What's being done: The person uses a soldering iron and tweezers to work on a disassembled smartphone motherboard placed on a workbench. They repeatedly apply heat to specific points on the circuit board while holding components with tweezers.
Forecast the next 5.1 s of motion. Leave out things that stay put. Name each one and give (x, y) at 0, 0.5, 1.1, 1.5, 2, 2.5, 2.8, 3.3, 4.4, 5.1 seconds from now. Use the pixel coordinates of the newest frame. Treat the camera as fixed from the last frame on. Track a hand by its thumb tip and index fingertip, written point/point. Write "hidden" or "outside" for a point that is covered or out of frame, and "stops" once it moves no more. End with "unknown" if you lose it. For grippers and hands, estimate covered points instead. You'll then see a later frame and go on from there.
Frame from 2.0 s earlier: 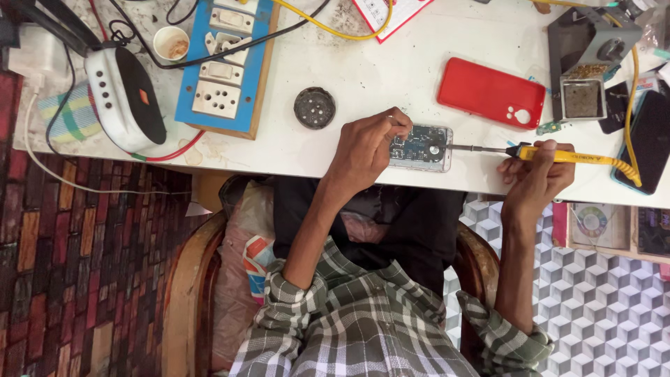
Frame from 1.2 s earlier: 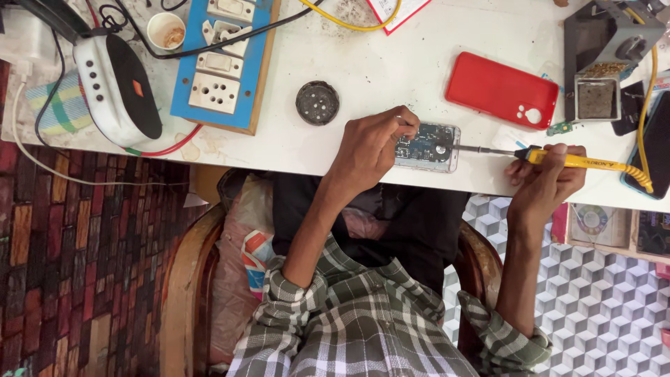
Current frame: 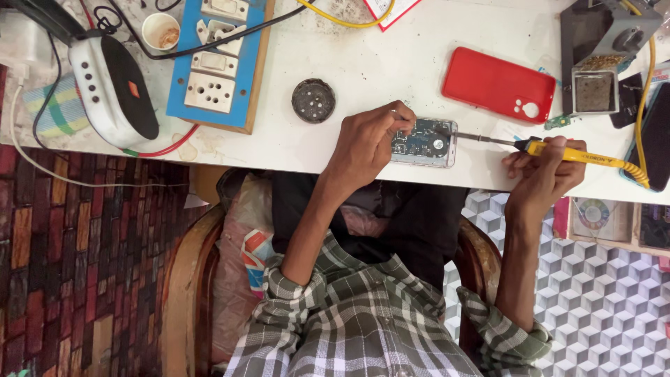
left hand: (388, 127)/(396, 127) (392, 124)/(399, 122) (392, 122)/(401, 120) (393, 121)/(400, 120) (396, 121)/(405, 120) (394, 122)/(401, 123) (399, 121)/(402, 123) (403, 118)/(410, 119) (399, 117)/(406, 118) (394, 119)/(404, 120)

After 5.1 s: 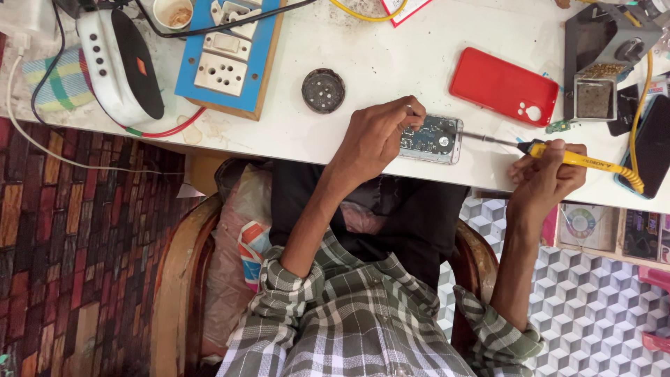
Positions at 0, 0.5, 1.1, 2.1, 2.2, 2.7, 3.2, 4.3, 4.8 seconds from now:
yellow soldering iron: (543, 151) (544, 150) (544, 151) (544, 157) (543, 154) (544, 154) (555, 152) (579, 158) (575, 158)
metal tweezers: (409, 109) (408, 108) (405, 107) (405, 106) (404, 105) (405, 104) (418, 151) (426, 167) (352, 137)
left hand: (401, 117)/(411, 119) (399, 119)/(408, 119) (409, 115)/(408, 124) (399, 117)/(403, 119) (403, 115)/(402, 119) (408, 113)/(404, 119) (436, 145)/(438, 140) (448, 156)/(468, 113) (371, 103)/(383, 91)
right hand: (564, 142)/(548, 153) (562, 141)/(548, 153) (567, 144)/(550, 153) (566, 145)/(549, 159) (566, 143)/(550, 156) (569, 142)/(552, 156) (583, 145)/(557, 155) (615, 153)/(579, 163) (611, 154)/(574, 163)

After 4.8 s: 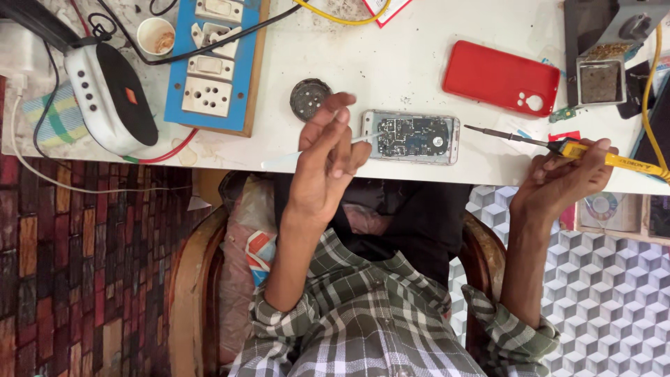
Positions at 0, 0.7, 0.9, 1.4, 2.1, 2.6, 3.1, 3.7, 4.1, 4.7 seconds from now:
yellow soldering iron: (575, 151) (576, 152) (572, 152) (566, 153) (565, 150) (552, 145) (555, 149) (552, 148) stops
metal tweezers: (327, 149) (404, 206) (405, 217) (375, 200) (368, 169) (367, 143) (398, 125) (411, 128) (378, 112) (379, 113)
left hand: (342, 114)/(356, 99) (418, 170)/(435, 187) (421, 190)/(436, 194) (411, 180)/(399, 149) (390, 146)/(383, 132) (375, 145)/(351, 112) (409, 113)/(417, 93) (405, 139)/(417, 124) (387, 114)/(398, 116) (388, 113)/(401, 114)
right hand: (613, 145)/(575, 156) (612, 146)/(582, 155) (610, 145)/(581, 156) (602, 142)/(576, 154) (600, 143)/(572, 154) (584, 135)/(557, 144) (584, 139)/(562, 144) (581, 138)/(559, 142) (581, 141)/(559, 146) (570, 141)/(557, 147)

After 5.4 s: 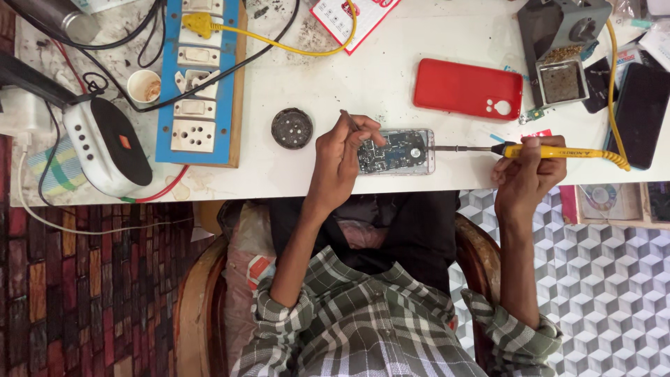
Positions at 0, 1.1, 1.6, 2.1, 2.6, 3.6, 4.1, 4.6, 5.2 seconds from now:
yellow soldering iron: (517, 151) (516, 153) (517, 155) (527, 143) (531, 148) (533, 144) (545, 141) (553, 133) (554, 138)
metal tweezers: (354, 126) (367, 130) (364, 130) (367, 136) (365, 136) (370, 142) (374, 140) (371, 137) (373, 144)
left hand: (363, 126)/(375, 126) (371, 136)/(382, 137) (369, 137)/(376, 143) (370, 140)/(374, 145) (370, 142)/(378, 148) (374, 142)/(387, 139) (373, 147)/(385, 149) (368, 146)/(386, 141) (375, 147)/(389, 148)
right hand: (536, 137)/(528, 146) (533, 139)/(525, 149) (531, 141)/(522, 151) (548, 128)/(536, 140) (559, 131)/(538, 145) (552, 130)/(544, 140) (563, 129)/(548, 144) (566, 123)/(555, 133) (577, 136)/(554, 127)

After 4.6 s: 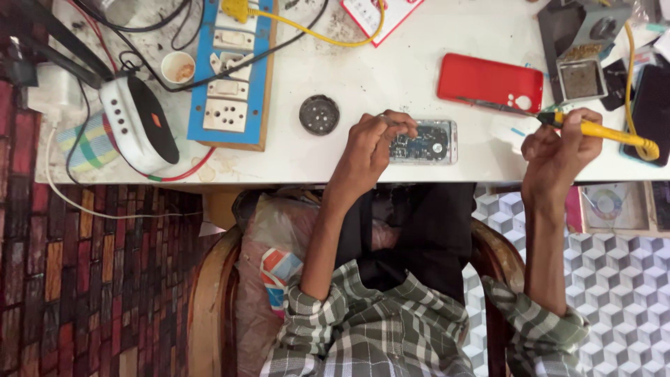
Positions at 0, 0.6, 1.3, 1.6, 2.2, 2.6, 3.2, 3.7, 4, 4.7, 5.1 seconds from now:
yellow soldering iron: (567, 123) (568, 128) (572, 147) (565, 145) (535, 145) (532, 144) (530, 142) stops
right hand: (581, 113)/(569, 123) (591, 126)/(567, 118) (596, 128)/(579, 144) (584, 129)/(578, 137) (549, 131)/(544, 142) (545, 129)/(545, 139) (540, 125)/(540, 137) (539, 125)/(538, 140) (537, 124)/(536, 138) (544, 124)/(541, 137) (543, 122)/(540, 137)

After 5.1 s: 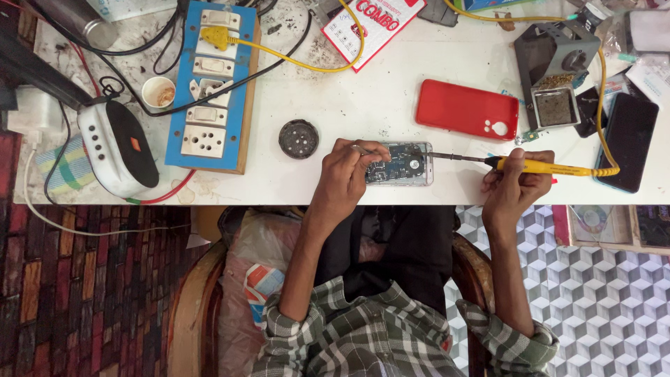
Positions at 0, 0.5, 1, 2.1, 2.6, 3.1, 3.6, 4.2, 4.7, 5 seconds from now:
left hand: (366, 155)/(380, 156) (360, 148)/(370, 157) (369, 145)/(374, 154) (371, 154)/(384, 158) (369, 157)/(373, 163) (368, 155)/(365, 166) (367, 155)/(362, 164) (366, 155)/(371, 158) (366, 156)/(376, 155) (369, 154)/(367, 160)

